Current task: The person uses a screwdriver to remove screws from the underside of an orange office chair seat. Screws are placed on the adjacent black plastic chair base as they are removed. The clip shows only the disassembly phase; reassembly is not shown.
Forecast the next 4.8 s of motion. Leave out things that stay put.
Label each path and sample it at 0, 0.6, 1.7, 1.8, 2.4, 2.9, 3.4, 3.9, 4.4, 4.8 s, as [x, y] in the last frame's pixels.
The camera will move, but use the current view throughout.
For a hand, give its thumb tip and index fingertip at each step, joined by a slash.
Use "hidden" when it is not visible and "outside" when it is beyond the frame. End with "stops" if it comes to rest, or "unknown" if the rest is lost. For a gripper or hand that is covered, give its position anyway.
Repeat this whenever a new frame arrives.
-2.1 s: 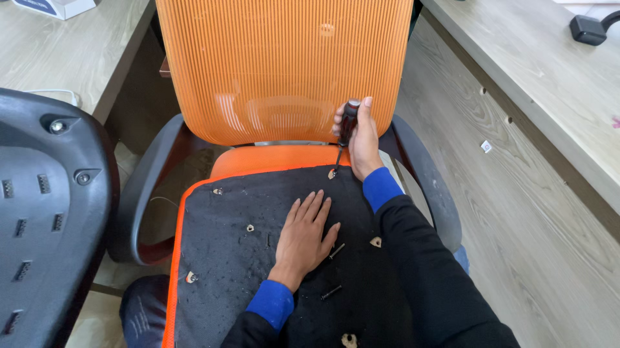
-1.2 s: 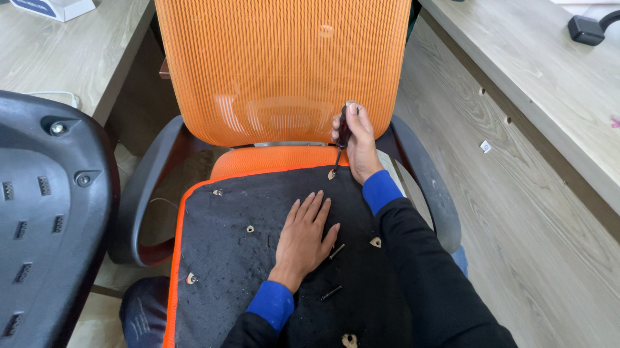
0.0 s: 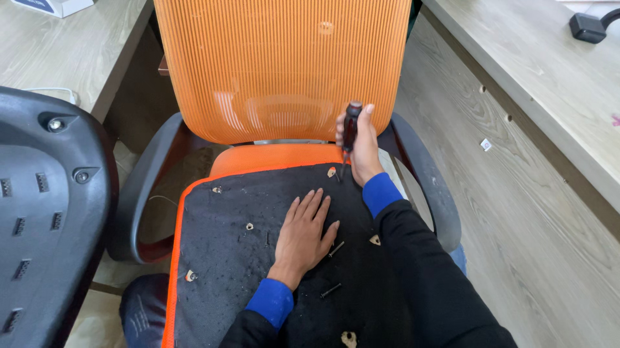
black and red handled screwdriver: [349, 135] [352, 140] [338, 155] [335, 159] [328, 139] [275, 131] [252, 134] [219, 134] stops
left hand: [336, 223]/[325, 196] [337, 223]/[326, 196] [331, 215]/[317, 199] [320, 210]/[315, 204] [302, 227]/[291, 198] [240, 218]/[210, 194] [235, 233]/[207, 201] [242, 236]/[211, 200] [241, 237]/[211, 201] [238, 232]/[208, 199]
right hand: [372, 107]/[343, 122] [361, 107]/[349, 115] [368, 119]/[336, 129] [363, 122]/[331, 131] [346, 114]/[335, 102] [276, 110]/[272, 96] [252, 110]/[247, 97] [233, 102]/[213, 115] [225, 106]/[207, 122] [230, 107]/[213, 117]

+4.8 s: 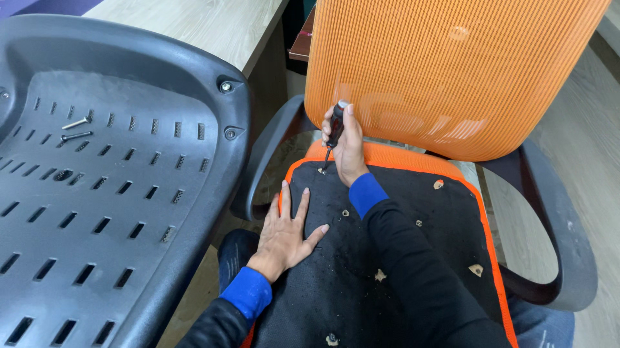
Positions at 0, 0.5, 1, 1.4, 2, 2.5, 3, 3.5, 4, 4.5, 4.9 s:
black and red handled screwdriver: [334, 133] [334, 135] [336, 135] [327, 137] [335, 135] [324, 139] [323, 140] [321, 137] [330, 141] [328, 136] [321, 138]
right hand: [354, 107]/[334, 113] [351, 108]/[329, 120] [353, 108]/[332, 119] [336, 107]/[319, 124] [347, 105]/[339, 113] [337, 105]/[321, 118] [328, 105]/[320, 116] [319, 99]/[311, 118] [337, 112]/[329, 126] [340, 100]/[326, 114] [329, 108]/[316, 115]

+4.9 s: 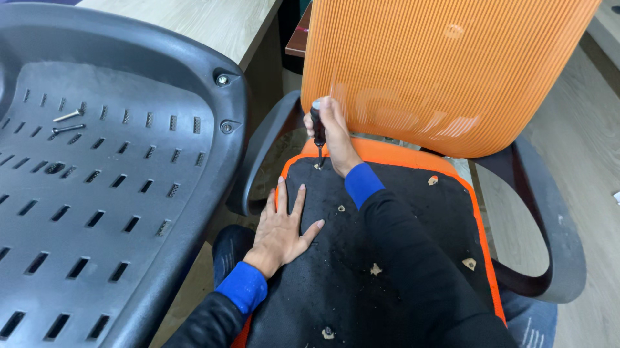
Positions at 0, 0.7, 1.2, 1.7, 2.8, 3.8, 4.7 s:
left hand: [321, 222]/[301, 186] [321, 223]/[301, 185] [321, 222]/[300, 185] [320, 222]/[300, 185] [323, 238]/[302, 200] [332, 253]/[318, 210] [329, 253]/[317, 211]
right hand: [327, 102]/[314, 110] [330, 100]/[311, 114] [332, 101]/[313, 114] [340, 101]/[316, 118] [335, 102]/[319, 107] [344, 102]/[328, 108] [351, 94]/[320, 108]

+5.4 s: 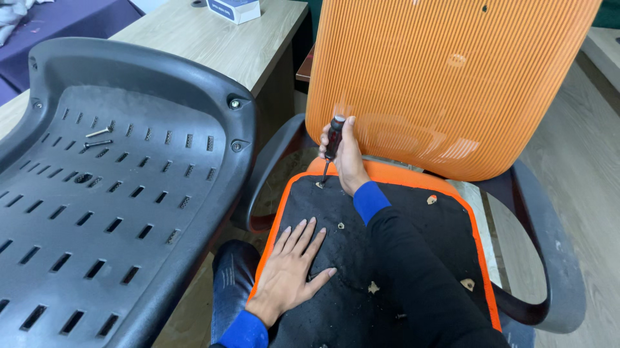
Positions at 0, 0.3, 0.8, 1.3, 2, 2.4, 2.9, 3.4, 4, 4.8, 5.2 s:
right hand: [353, 116]/[328, 131] [358, 115]/[330, 129] [348, 119]/[326, 130] [353, 120]/[326, 134] [355, 118]/[326, 135] [357, 116]/[328, 130] [354, 122]/[331, 129] [353, 117]/[329, 130] [348, 119]/[331, 125] [321, 132]/[332, 113] [320, 129]/[325, 105]

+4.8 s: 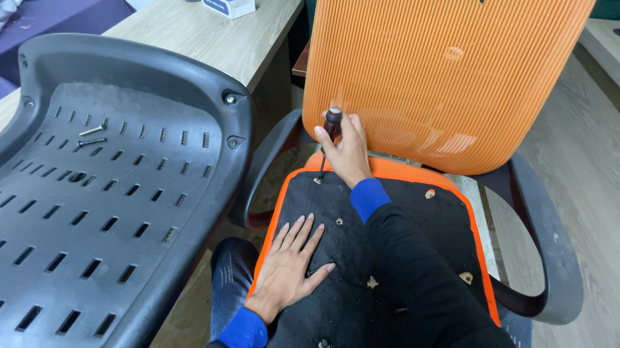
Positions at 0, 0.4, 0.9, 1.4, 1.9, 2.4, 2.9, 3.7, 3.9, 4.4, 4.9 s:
right hand: [318, 129]/[329, 110] [317, 127]/[322, 103] [321, 132]/[320, 109] [326, 131]/[331, 109] [341, 120]/[338, 117] [354, 120]/[341, 121] [359, 116]/[332, 128] [349, 114]/[320, 131] [342, 120]/[323, 128] [343, 120]/[319, 134] [353, 115]/[323, 133]

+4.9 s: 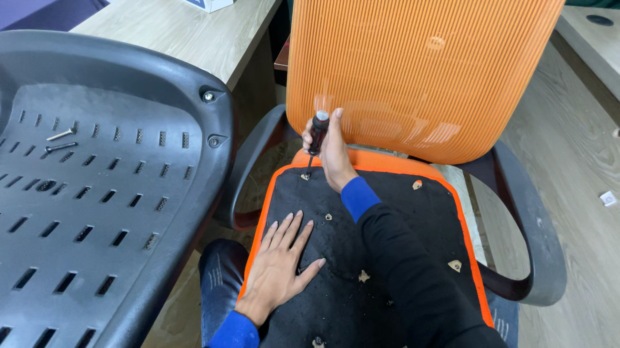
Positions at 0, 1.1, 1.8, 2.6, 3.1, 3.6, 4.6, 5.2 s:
right hand: [339, 108]/[310, 126] [343, 111]/[312, 124] [328, 113]/[309, 119] [327, 118]/[314, 121] [345, 111]/[317, 124] [350, 107]/[319, 125] [347, 106]/[313, 122] [343, 110]/[324, 110]

